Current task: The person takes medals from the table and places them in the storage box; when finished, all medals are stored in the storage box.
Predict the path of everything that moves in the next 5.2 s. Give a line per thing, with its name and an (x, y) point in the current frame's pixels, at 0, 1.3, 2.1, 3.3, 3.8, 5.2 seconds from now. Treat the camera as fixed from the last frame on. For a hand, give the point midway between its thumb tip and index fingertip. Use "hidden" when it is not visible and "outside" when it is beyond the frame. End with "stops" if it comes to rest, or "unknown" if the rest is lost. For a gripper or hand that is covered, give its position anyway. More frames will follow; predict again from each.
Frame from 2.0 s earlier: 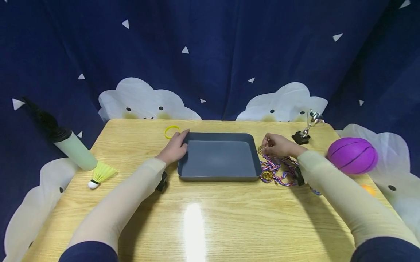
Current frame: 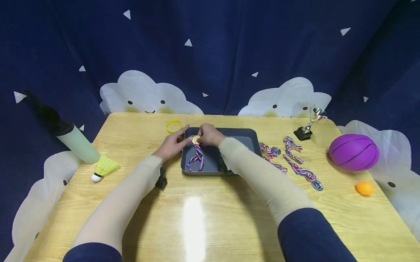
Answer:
silver medal with striped ribbon: (276, 151) (276, 151) (276, 152) (279, 113) (217, 135) (209, 142)
right hand: (201, 142) (278, 144) (279, 151) (277, 114) (219, 132) (227, 131)

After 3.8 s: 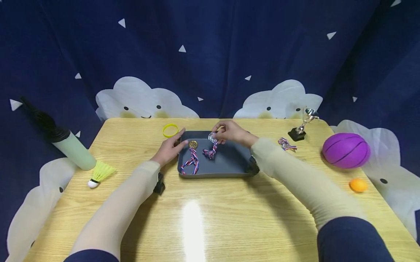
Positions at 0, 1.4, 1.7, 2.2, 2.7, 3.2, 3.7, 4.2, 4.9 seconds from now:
silver medal with striped ribbon: (213, 137) (205, 144) stops
silver medal with striped ribbon: (283, 141) (283, 141) (283, 141) (283, 141) (282, 144) (280, 134) (250, 110) (219, 143) (218, 145)
right hand: (214, 134) (222, 133) (262, 131) (287, 141) (285, 145) (283, 132) (255, 111) (223, 143) (222, 145)

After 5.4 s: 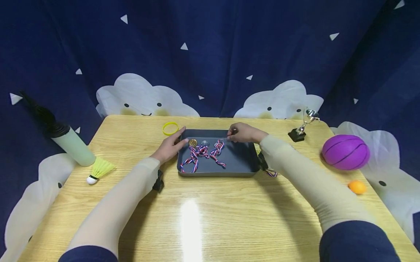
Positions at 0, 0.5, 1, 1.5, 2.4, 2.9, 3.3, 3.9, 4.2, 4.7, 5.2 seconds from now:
gold medal with striped ribbon: (260, 154) (260, 154) (260, 154) (260, 154) (255, 127) (231, 144) (229, 146) stops
right hand: (230, 138) (265, 143) (261, 154) (262, 154) (258, 127) (234, 143) (233, 147) (234, 145) (249, 137) (296, 161) (314, 181)

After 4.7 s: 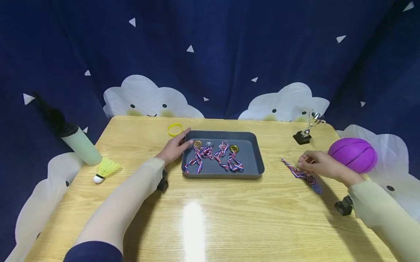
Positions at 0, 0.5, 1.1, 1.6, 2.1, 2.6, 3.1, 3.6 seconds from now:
silver medal with striped ribbon: (317, 188) (318, 188) (317, 187) (313, 161) (285, 131) (252, 142) (246, 148) (243, 149)
right hand: (301, 164) (320, 184) (317, 189) (313, 161) (285, 129) (253, 140) (247, 148) (245, 148)

